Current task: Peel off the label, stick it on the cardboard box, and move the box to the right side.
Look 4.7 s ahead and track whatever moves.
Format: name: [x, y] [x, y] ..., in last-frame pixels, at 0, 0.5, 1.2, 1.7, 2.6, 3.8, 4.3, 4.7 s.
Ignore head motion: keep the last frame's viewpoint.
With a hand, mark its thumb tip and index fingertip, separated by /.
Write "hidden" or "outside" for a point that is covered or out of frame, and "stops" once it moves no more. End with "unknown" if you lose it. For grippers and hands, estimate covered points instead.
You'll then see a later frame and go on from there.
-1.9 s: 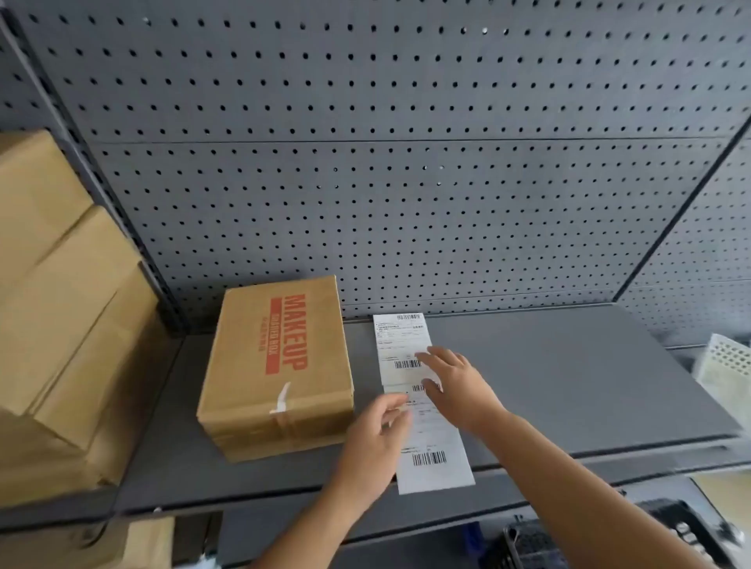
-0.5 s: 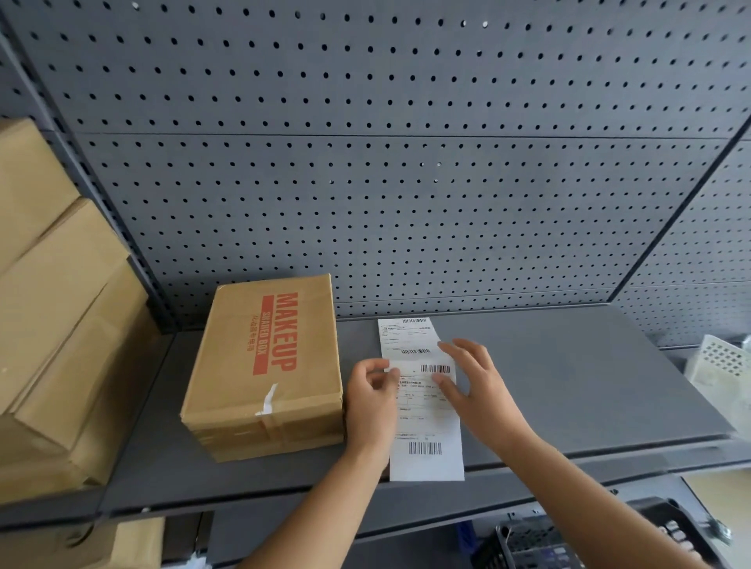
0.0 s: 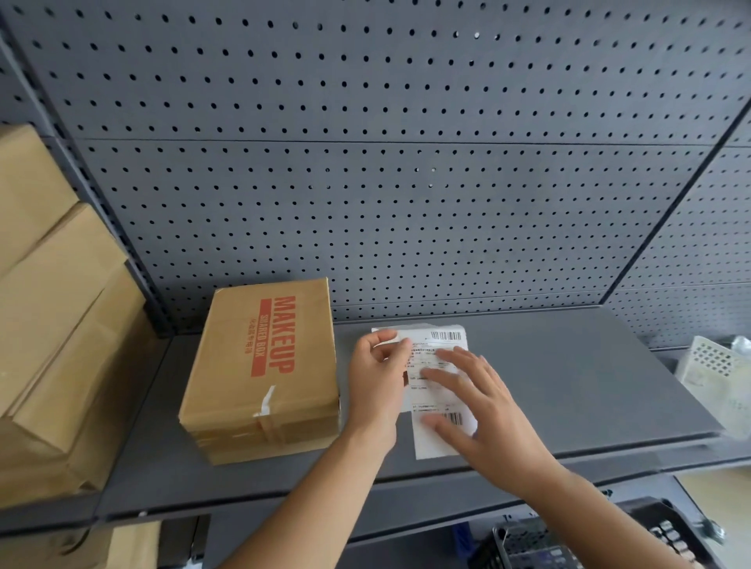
white shipping label: [439, 385] [430, 388] [429, 382] [434, 379] [452, 319] [445, 353] [315, 357] [252, 327]
white shipping label: [399, 352] hidden hidden hidden hidden [387, 378] stops
white label backing strip: [432, 381] [425, 385] [417, 381] [418, 383] [414, 375] [402, 422] stops
left hand: [405, 342]/[396, 336] [403, 348]/[387, 330] [391, 325]/[392, 322] [398, 326]/[388, 321] [389, 326]/[393, 312] [367, 282]/[406, 301] [278, 313]/[284, 317] [209, 321]/[212, 318]
right hand: [430, 406]/[426, 372] [419, 337]/[407, 323] [413, 332]/[408, 327] [420, 330]/[413, 328] [531, 320]/[520, 312] [483, 277]/[470, 276] [361, 261]/[349, 239] [300, 298]/[291, 321]

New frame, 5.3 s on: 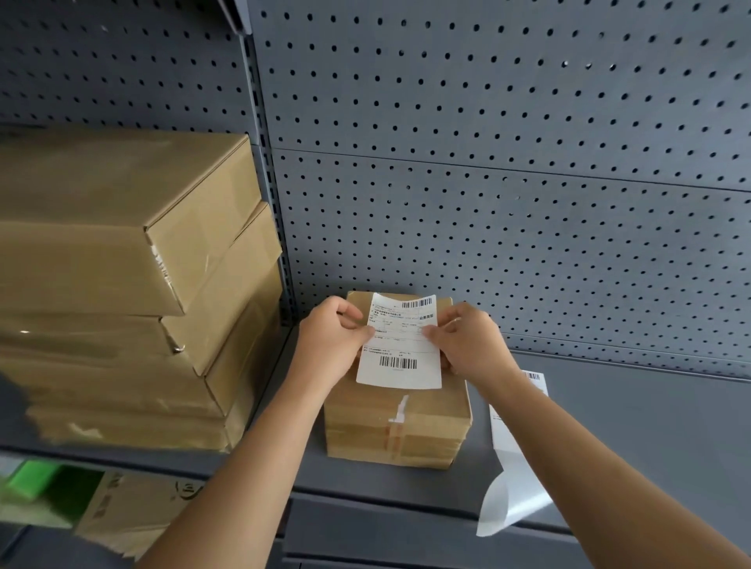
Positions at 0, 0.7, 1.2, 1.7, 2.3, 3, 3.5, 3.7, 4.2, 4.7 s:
cardboard box with red MAKEUP print: [399, 380] [399, 380] [399, 380] [399, 380] [399, 380] [399, 380] [399, 380] [399, 380] [396, 382] [560, 371]
white shipping label: [400, 341] [399, 354] [398, 354] [398, 354] [398, 354] [398, 354] [398, 354] [398, 354] [400, 356] [571, 342]
left hand: [369, 327]/[359, 318] [371, 335]/[360, 315] [392, 335]/[390, 303] [386, 334]/[381, 301] [393, 368]/[394, 329] [391, 413]/[394, 360] [370, 423]/[377, 361] [371, 422]/[373, 360] [352, 385]/[362, 371] [541, 389]/[542, 371]
right hand: [428, 327]/[436, 327] [427, 334]/[435, 327] [405, 336]/[403, 314] [418, 335]/[423, 309] [420, 373]/[413, 337] [394, 417]/[395, 376] [440, 430]/[439, 384] [447, 430]/[441, 379] [452, 391]/[451, 370] [650, 385]/[628, 365]

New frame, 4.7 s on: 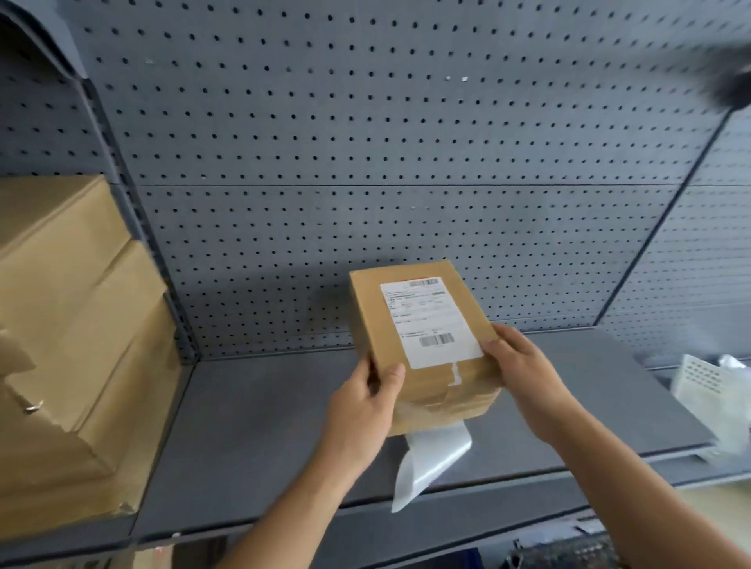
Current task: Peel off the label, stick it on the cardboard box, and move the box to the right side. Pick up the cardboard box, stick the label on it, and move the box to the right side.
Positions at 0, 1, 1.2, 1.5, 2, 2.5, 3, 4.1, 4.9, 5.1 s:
cardboard box with red MAKEUP print: [425, 346] [645, 359] [648, 357] [651, 355] [646, 361] stops
white shipping label: [429, 320] [661, 336] [666, 335] [667, 331] [620, 331] stops
plain flat cardboard box: [47, 258] [47, 258] [47, 258] [47, 258] [47, 258] [47, 258] [47, 258] [214, 307] [288, 401] [288, 401]
left hand: [410, 364]/[413, 349] [643, 365]/[625, 367] [654, 366]/[622, 363] [628, 358]/[590, 347] [430, 291]/[422, 277] outside outside [130, 292]/[118, 279] [232, 420]/[210, 408] [236, 420]/[212, 407]
right hand: [495, 343]/[480, 331] [720, 368]/[706, 349] [722, 367]/[707, 349] [725, 350]/[726, 335] [502, 292]/[486, 275] [205, 214]/[194, 194] [10, 193]/[29, 174] [362, 274]/[354, 247] [365, 391]/[360, 362] [366, 392]/[360, 364]

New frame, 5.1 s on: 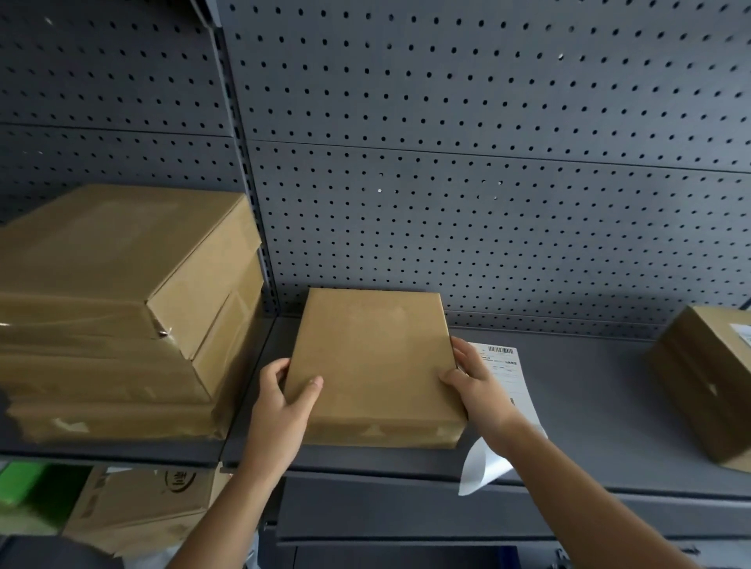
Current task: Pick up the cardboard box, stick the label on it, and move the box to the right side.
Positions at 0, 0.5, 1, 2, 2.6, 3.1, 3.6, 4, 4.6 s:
white shipping label: [505, 378] [505, 378] [505, 378] [525, 377] [515, 357] [499, 352] [499, 342] [518, 311] [572, 291]
white label backing strip: [505, 422] [505, 422] [514, 413] [547, 423] [538, 429] [536, 422] [534, 404] [525, 380] [535, 398]
left hand: [319, 376]/[297, 360] [373, 368]/[357, 334] [521, 420]/[520, 406] [541, 391]/[552, 400] [538, 384]/[548, 400] [520, 400]/[533, 394] [509, 362]/[523, 364] [507, 372]/[525, 372] [521, 376]/[522, 381]
right hand: [443, 372]/[439, 343] [510, 435]/[502, 413] [521, 438]/[516, 422] [574, 428]/[562, 408] [540, 380]/[532, 382] [544, 356]/[538, 357] [547, 333]/[541, 337] [587, 291]/[573, 296] [654, 247]/[636, 248]

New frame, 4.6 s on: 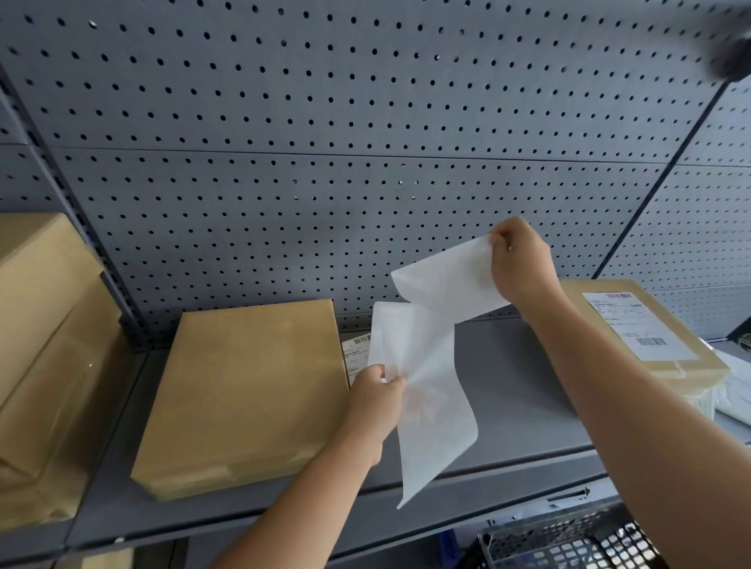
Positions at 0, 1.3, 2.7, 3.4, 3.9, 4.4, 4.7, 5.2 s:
white shipping label: [452, 282] [348, 297] [250, 363] [254, 377] stops
white label backing strip: [425, 393] [392, 386] stops
left hand: [407, 375]/[411, 378] [339, 291]/[356, 287] [223, 350]/[216, 351] [226, 358]/[207, 351] [244, 354]/[244, 322] [235, 360]/[235, 323] [241, 377]/[242, 339] [228, 397]/[231, 352]
right hand: [506, 235]/[494, 237] [378, 349]/[367, 335] [281, 339]/[287, 330] [283, 350]/[291, 339] [257, 354]/[254, 328] [267, 355]/[272, 325] [245, 379]/[254, 345] [250, 398]/[260, 356]

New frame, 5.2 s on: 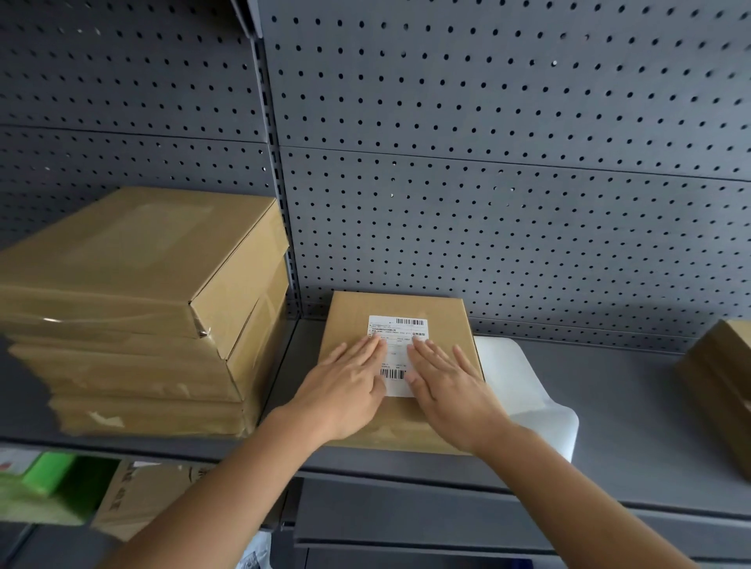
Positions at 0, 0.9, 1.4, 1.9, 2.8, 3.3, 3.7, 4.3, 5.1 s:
white shipping label: [397, 355] [397, 355] [397, 355] [405, 356] [670, 378] [668, 387] [664, 382] hidden hidden
plain flat cardboard box: [397, 373] [397, 373] [397, 373] [404, 375] [660, 401] [648, 402] [637, 395] [637, 395] hidden
left hand: [383, 370]/[384, 332] [386, 411]/[385, 362] [354, 407]/[336, 358] [351, 394]/[344, 380] [624, 407]/[604, 410] [634, 426]/[594, 416] [586, 367]/[554, 335] [332, 207]/[309, 188] outside
right hand: [414, 374]/[409, 340] [422, 417]/[429, 365] [453, 423]/[454, 378] [487, 410]/[485, 381] outside outside/[738, 438] [677, 391]/[670, 364] [479, 256]/[473, 229] [222, 236]/[265, 222]

